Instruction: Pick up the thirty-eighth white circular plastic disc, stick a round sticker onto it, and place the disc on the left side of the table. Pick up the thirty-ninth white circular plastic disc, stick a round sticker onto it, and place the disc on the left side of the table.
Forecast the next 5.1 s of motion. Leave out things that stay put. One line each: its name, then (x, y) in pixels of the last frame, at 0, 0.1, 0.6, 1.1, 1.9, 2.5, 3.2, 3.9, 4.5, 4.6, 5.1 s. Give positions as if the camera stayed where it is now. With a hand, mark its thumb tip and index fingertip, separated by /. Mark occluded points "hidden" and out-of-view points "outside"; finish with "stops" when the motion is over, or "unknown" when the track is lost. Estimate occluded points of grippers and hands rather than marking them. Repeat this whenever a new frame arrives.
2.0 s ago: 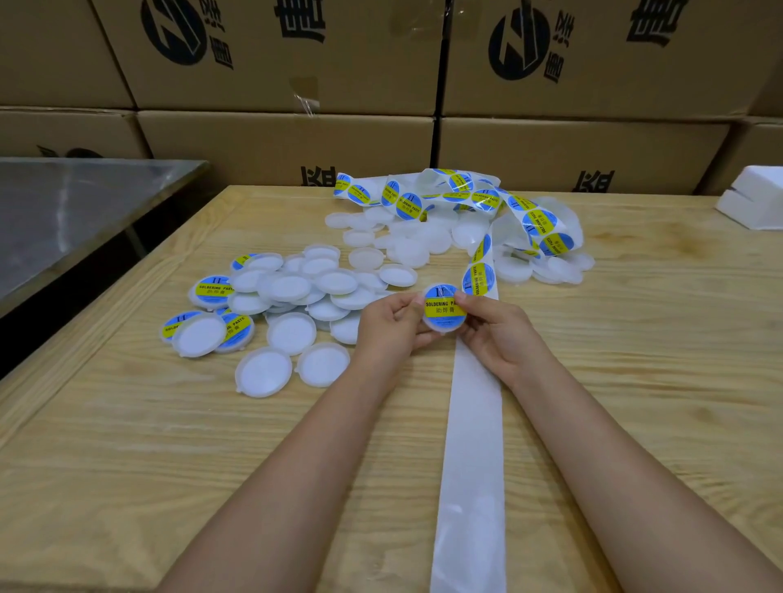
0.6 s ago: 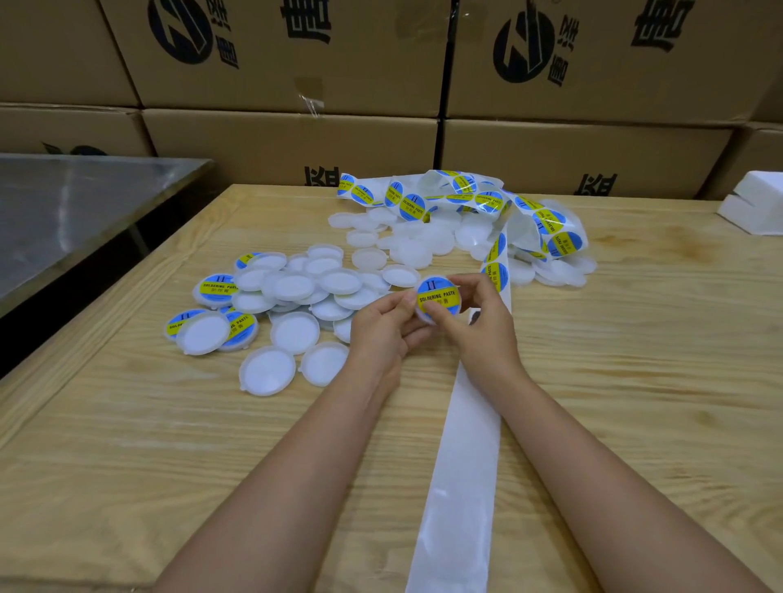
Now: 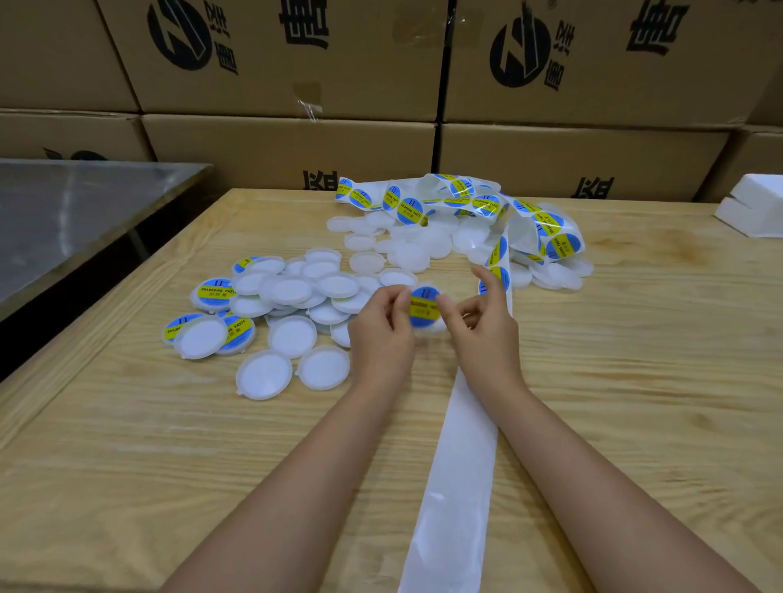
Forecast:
white plastic disc: (423, 307) (402, 283) (340, 284) stops
white plastic disc: (431, 328) (431, 328) (431, 328) (431, 328) (431, 328) (431, 328) (431, 328) (431, 304) (437, 316) stops
round blue and yellow sticker: (423, 306) (408, 281) hidden hidden hidden hidden hidden hidden hidden hidden hidden
round blue and yellow sticker: (495, 280) (495, 280) (495, 290) (491, 307) (493, 319) (482, 325) (463, 291) (469, 285) (442, 306) stops
long white sticker backing strip: (469, 416) (469, 416) (484, 409) (485, 420) (474, 445) (466, 447) (460, 428) (454, 424) stops
left hand: (402, 288)/(413, 290) (392, 283)/(398, 279) (346, 299)/(348, 304) (471, 363)/(476, 358) (487, 385)/(472, 390) (483, 387)/(473, 388) (462, 349)/(474, 345) (411, 299)/(417, 296) stops
right hand: (440, 295)/(462, 270) (456, 291)/(477, 273) (488, 314)/(480, 310) (495, 306)/(492, 292) (494, 312)/(500, 305) (488, 312)/(496, 312) (480, 293)/(481, 293) (487, 283)/(485, 278) (459, 297)/(454, 296) (457, 298)/(451, 297) (454, 301)/(450, 303)

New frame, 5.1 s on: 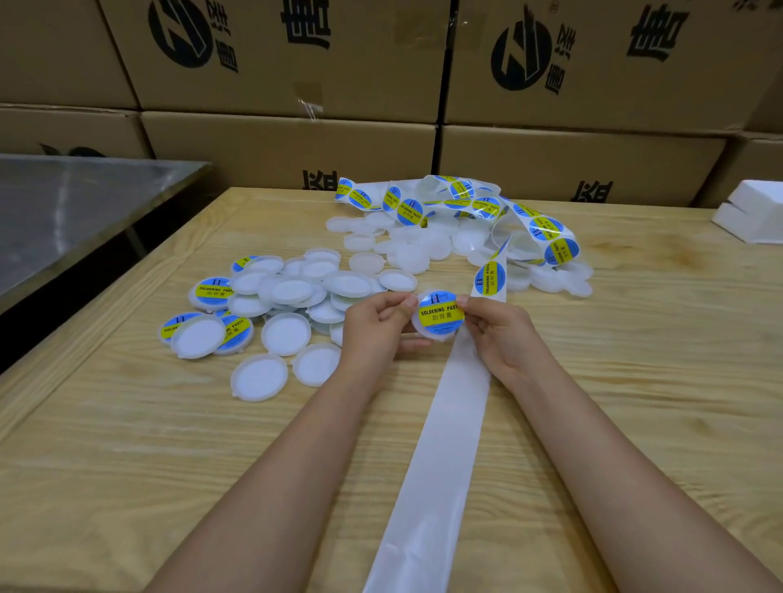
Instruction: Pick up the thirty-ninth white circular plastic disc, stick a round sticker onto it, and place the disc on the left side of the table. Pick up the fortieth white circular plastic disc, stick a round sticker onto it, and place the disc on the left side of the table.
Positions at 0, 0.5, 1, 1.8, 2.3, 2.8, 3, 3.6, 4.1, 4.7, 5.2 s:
white plastic disc: (437, 317) (437, 315) (434, 317) (447, 320) (433, 317) (436, 320) (436, 319) (352, 292) (346, 301) stops
round blue and yellow sticker: (491, 279) (491, 279) (491, 279) (491, 279) (491, 279) (491, 279) (491, 279) (493, 291) (494, 306) (494, 322) (492, 324)
long white sticker backing strip: (450, 428) (450, 428) (450, 428) (450, 428) (450, 428) (450, 428) (450, 428) (476, 430) (449, 444) (444, 457) (442, 459)
left hand: (414, 299)/(420, 299) (415, 298)/(421, 299) (416, 301)/(418, 304) (427, 306)/(431, 304) (412, 296)/(417, 293) (426, 302)/(427, 294) (422, 304)/(425, 288) (357, 307)/(371, 293) (470, 369)/(470, 375) (479, 382)/(462, 393) (477, 385)/(461, 392)
right hand: (454, 303)/(450, 305) (451, 306)/(447, 307) (447, 308)/(446, 311) (444, 293)/(458, 312) (411, 316)/(424, 295) (452, 299)/(434, 305) (461, 295)/(444, 321) (498, 320)/(484, 301) (503, 309)/(498, 292) (505, 312)/(505, 310) (505, 314)/(514, 314)

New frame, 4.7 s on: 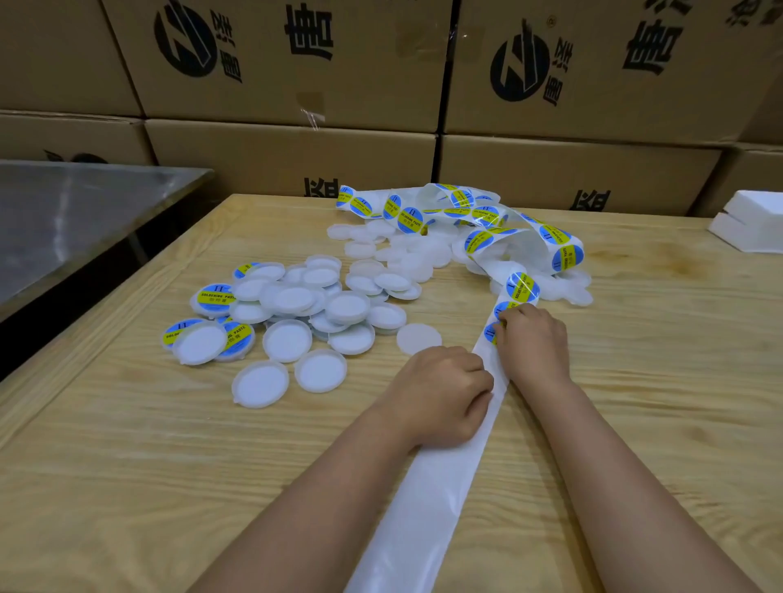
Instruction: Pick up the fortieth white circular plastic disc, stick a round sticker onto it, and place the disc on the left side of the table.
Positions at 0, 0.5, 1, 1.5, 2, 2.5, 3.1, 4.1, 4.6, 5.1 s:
white plastic disc: (418, 339) (418, 339) (418, 339) (418, 339) (428, 335) (429, 315) (435, 316) (432, 316) (432, 314) (443, 325)
round blue and yellow sticker: (494, 330) (493, 332) (495, 328) (441, 293) (454, 292) (449, 298) (441, 307) (433, 315) (431, 313) (441, 325)
long white sticker backing strip: (445, 465) (443, 467) (444, 464) (444, 450) (448, 444) stops
left hand: (479, 389)/(462, 400) (477, 392)/(462, 399) (474, 391)/(461, 397) (468, 369)/(473, 370) (440, 343)/(418, 314) (410, 320)/(416, 304) (416, 316)/(425, 307) (417, 315)/(429, 315) (417, 316)/(428, 320) (428, 326)/(437, 322)
right hand: (504, 320)/(504, 318) (505, 322)/(514, 321) (494, 283)/(509, 336) (457, 295)/(459, 298) (467, 296)/(468, 292) (441, 319)/(465, 263) (459, 304)/(452, 301) (448, 308)/(448, 311) (445, 309)/(454, 296) (441, 298)/(456, 311)

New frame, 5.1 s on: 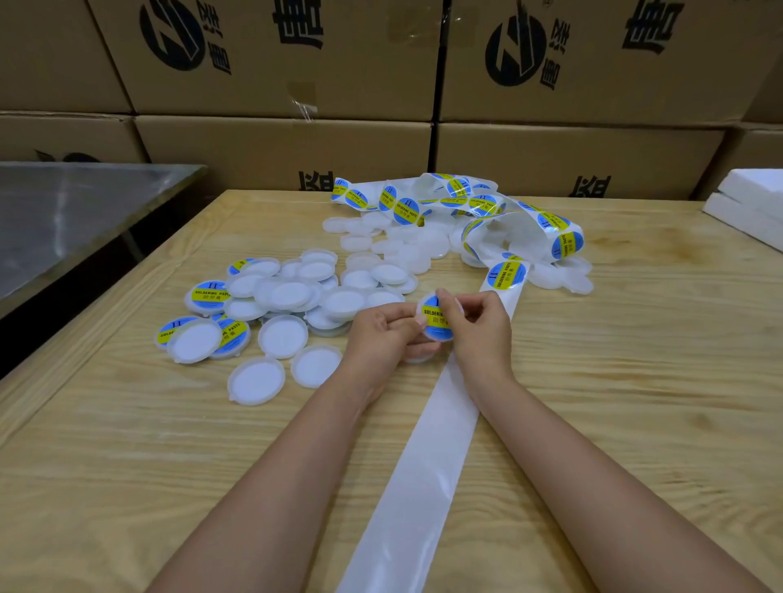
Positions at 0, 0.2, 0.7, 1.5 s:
white plastic disc: (438, 317) (437, 310) (425, 304) (397, 316)
round blue and yellow sticker: (437, 317) (440, 308) (425, 304) hidden
left hand: (425, 318)/(434, 314) (421, 312)/(427, 308) (403, 300)/(418, 303) (399, 323)/(395, 318)
right hand: (438, 289)/(453, 302) (422, 296)/(443, 296) (438, 297)/(442, 298) (473, 301)/(464, 294)

